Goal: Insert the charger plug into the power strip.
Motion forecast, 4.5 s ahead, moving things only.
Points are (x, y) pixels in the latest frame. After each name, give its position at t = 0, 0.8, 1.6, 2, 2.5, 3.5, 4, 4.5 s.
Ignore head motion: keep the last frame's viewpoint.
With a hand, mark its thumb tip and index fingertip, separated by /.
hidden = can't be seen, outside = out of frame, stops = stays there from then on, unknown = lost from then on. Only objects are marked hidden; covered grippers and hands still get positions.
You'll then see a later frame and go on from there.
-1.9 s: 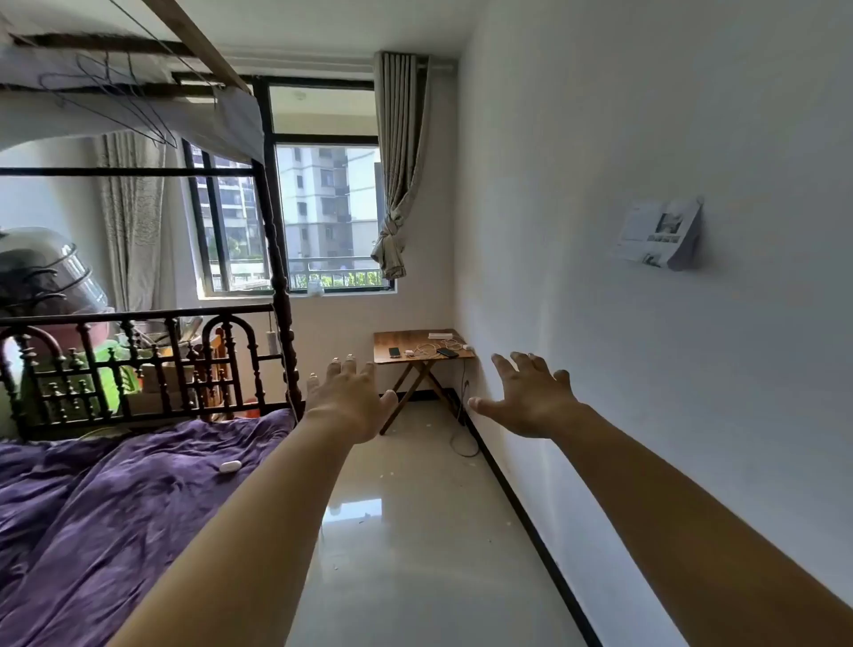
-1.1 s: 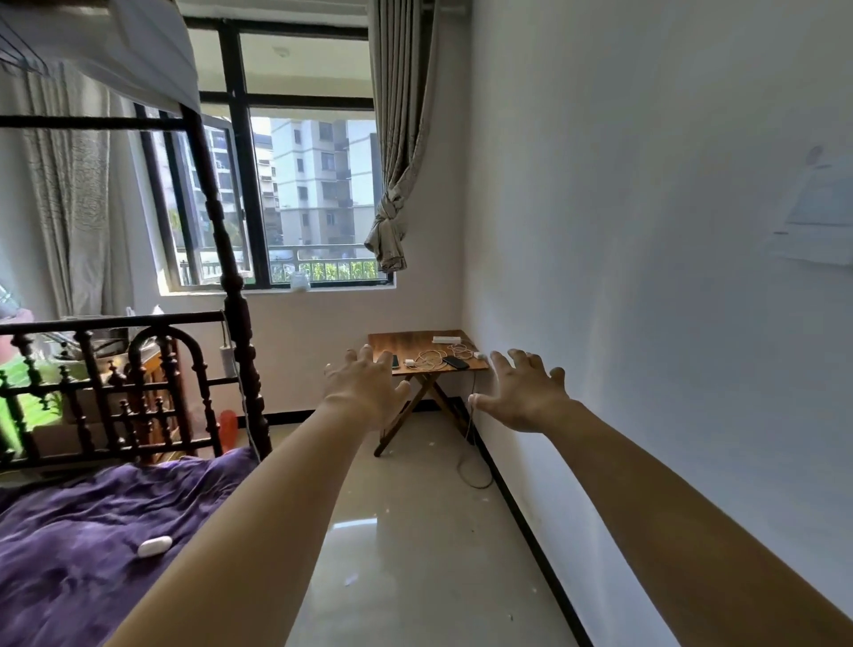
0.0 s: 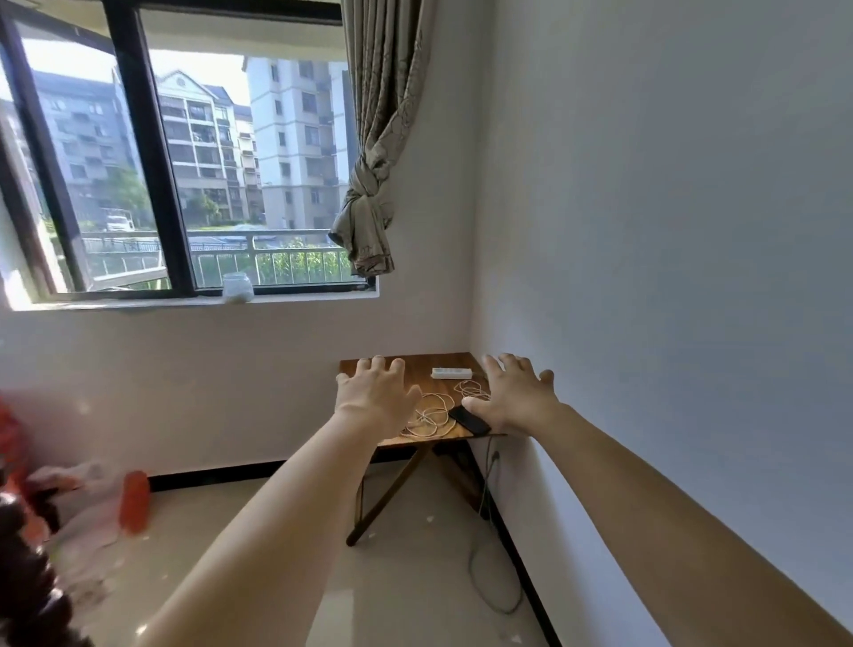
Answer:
white charger plug: hidden (480, 351) (493, 390) (498, 403) (489, 394) (461, 367) stops
left hand: (417, 383)/(400, 359) (437, 320)/(430, 312) (457, 370)/(455, 372) (470, 400)/(471, 395) (472, 394)/(471, 392) (451, 376)/(449, 368) stops
right hand: (465, 395)/(485, 350) (458, 325)/(468, 308) (473, 371)/(482, 368) (493, 392)/(499, 389) (483, 379)/(489, 383) (460, 358)/(464, 362) stops

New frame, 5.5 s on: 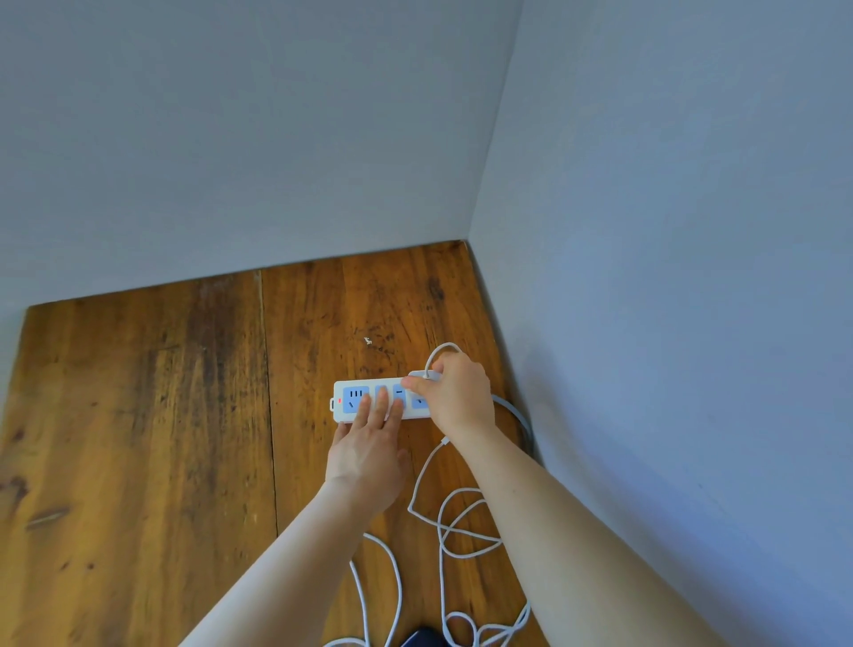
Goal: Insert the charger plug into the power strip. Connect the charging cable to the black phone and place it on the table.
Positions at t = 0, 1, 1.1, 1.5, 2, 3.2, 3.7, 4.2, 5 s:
black phone: (425, 639) (425, 639) (425, 639) outside (431, 636) outside outside outside outside
white charging cable: (462, 526) (467, 537) (466, 543) (494, 606) outside outside outside outside outside
left hand: (406, 441)/(396, 389) (401, 508)/(384, 460) (411, 519)/(396, 469) outside/(441, 646) outside outside outside outside outside
right hand: (403, 373)/(428, 373) (451, 462)/(443, 466) (462, 479)/(454, 479) outside outside outside outside outside outside

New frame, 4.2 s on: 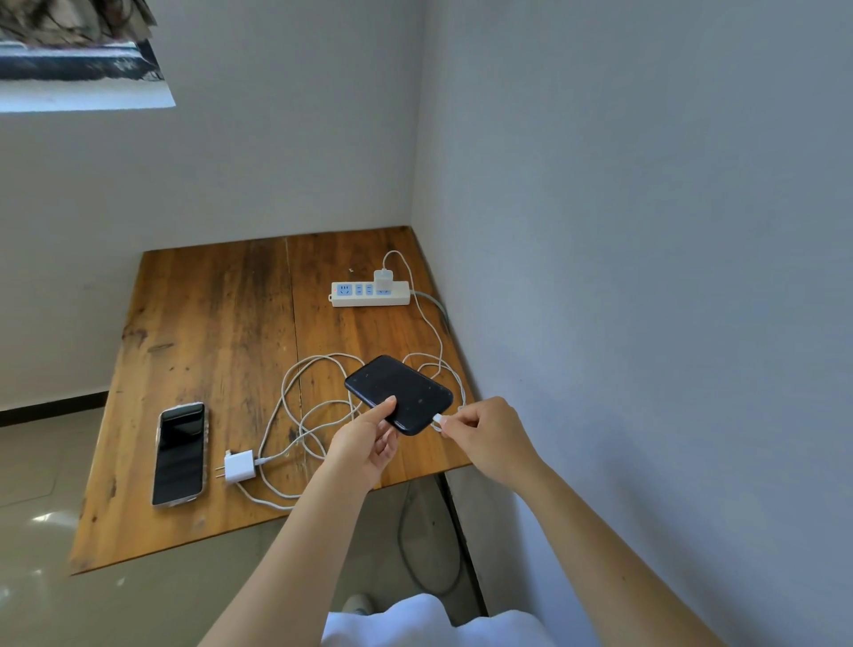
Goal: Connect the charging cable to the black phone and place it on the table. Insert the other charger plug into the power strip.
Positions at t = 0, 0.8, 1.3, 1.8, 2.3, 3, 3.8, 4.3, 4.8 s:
black phone: (399, 394) (405, 381) (413, 380) (413, 383) (412, 385) (409, 385) (397, 384) (414, 409) (423, 413)
white charging cable: (432, 360) (443, 359) (444, 361) (445, 360) (444, 361) (444, 361) (444, 370) (452, 388) (459, 383)
left hand: (400, 400)/(395, 408) (406, 394)/(399, 397) (399, 396)/(406, 390) (400, 394)/(402, 395) (399, 397)/(400, 396) (395, 396)/(396, 396) (383, 390)/(380, 391) (401, 406)/(399, 408) (393, 418)/(386, 414)
right hand: (442, 413)/(448, 438) (451, 422)/(460, 456) (451, 431)/(448, 453) (452, 435)/(445, 452) (449, 436)/(443, 454) (443, 438)/(438, 456) (432, 449)/(432, 465) (454, 459)/(450, 463) (423, 455)/(421, 449)

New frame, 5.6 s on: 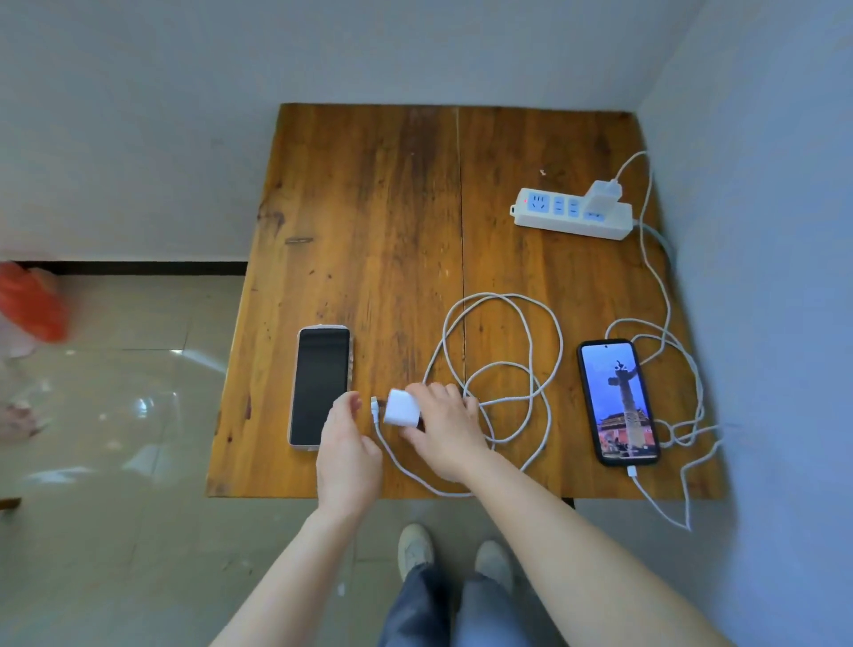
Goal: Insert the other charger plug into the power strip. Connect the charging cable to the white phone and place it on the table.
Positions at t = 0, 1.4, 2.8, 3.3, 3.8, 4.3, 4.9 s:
white-cased phone: (321, 386) (321, 386) (321, 386) (326, 379) (328, 386) (345, 386) (395, 357)
white charger plug: (403, 408) (549, 186) stops
white charging cable: (500, 380) (521, 317) (517, 353) (474, 381) (490, 387) (491, 397) (474, 445)
left hand: (353, 435)/(353, 391) (520, 246)/(529, 202) (512, 254)/(509, 206) (330, 371)/(321, 345) (337, 413)/(275, 399) (338, 408)/(326, 407) (393, 396)/(383, 397)
right hand: (404, 419)/(407, 386) (539, 162)/(559, 172) (532, 161)/(537, 152) (435, 354)/(432, 352) (381, 425)/(389, 412) (423, 421)/(428, 441) (455, 438)/(442, 445)

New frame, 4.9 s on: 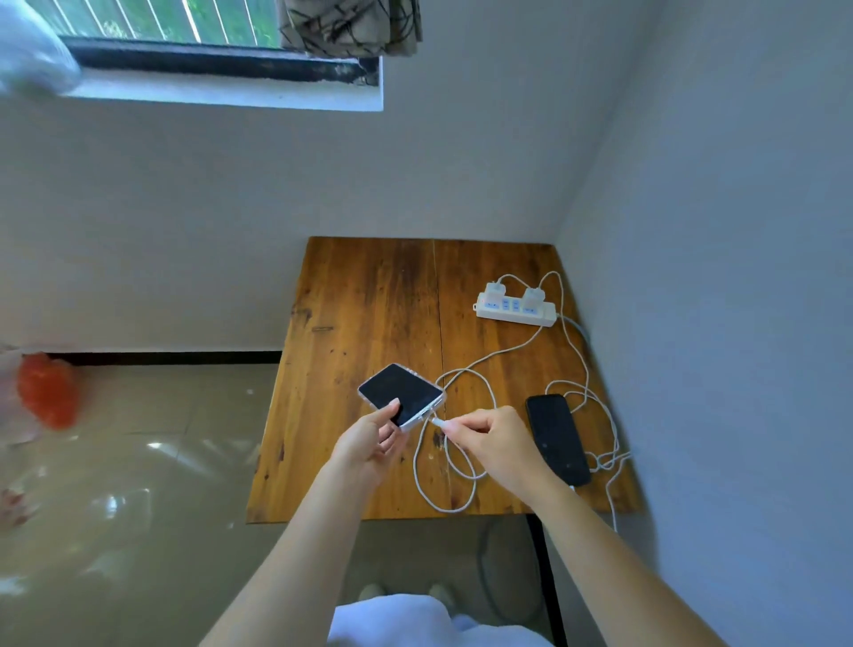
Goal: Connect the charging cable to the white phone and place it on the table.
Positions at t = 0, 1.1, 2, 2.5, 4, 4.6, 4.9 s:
white-cased phone: (401, 395) (413, 385) (417, 376) stops
left hand: (406, 406)/(397, 414) (420, 395)/(408, 400) (414, 394)/(414, 390) (416, 394)/(416, 388) (421, 398)/(424, 393) (418, 395)/(419, 390) (416, 394)/(418, 389)
right hand: (442, 420)/(435, 427) (445, 405)/(443, 424) (448, 411)/(447, 435) (449, 415)/(449, 438) (453, 421)/(453, 447) (450, 419)/(447, 439) (449, 419)/(447, 438)

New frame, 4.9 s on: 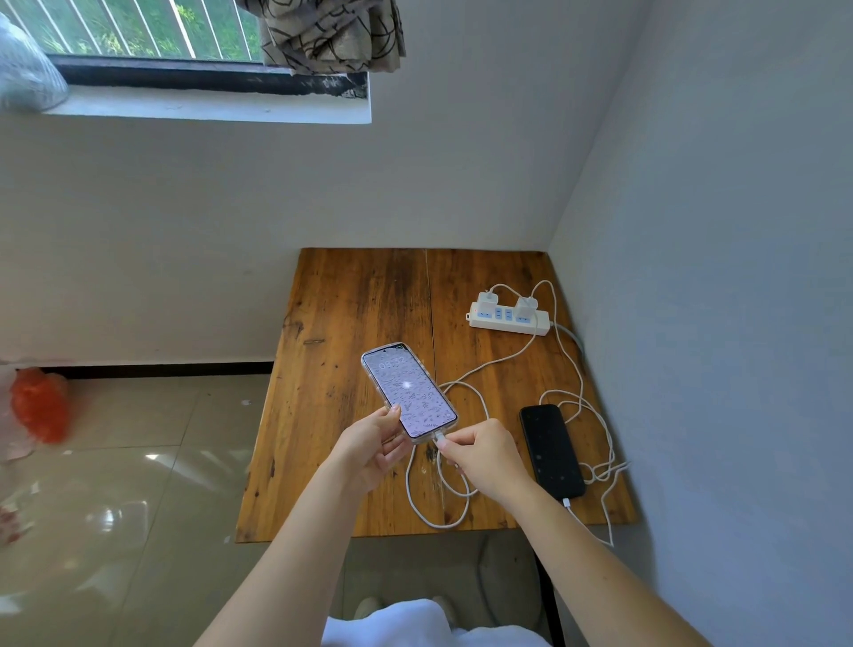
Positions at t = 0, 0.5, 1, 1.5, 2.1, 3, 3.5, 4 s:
white-cased phone: (409, 391) (410, 391) (410, 394) (408, 393) (381, 354) (379, 357) (375, 356) (362, 367)
white charging cable: (445, 452) (445, 451) (445, 451) (444, 451) (452, 435) (448, 430) (448, 431) (424, 416)
left hand: (404, 412)/(406, 406) (404, 412)/(405, 406) (404, 414)/(404, 408) (402, 415)/(404, 410) (373, 395)/(376, 390) (369, 400)/(366, 400) (358, 407)/(355, 404) (333, 473)/(311, 447)
right hand: (437, 437)/(435, 457) (438, 438)/(436, 458) (439, 440)/(435, 456) (437, 442)/(433, 456) (452, 466)/(448, 461) (453, 441)/(456, 439) (444, 442)/(447, 439) (439, 388)/(438, 395)

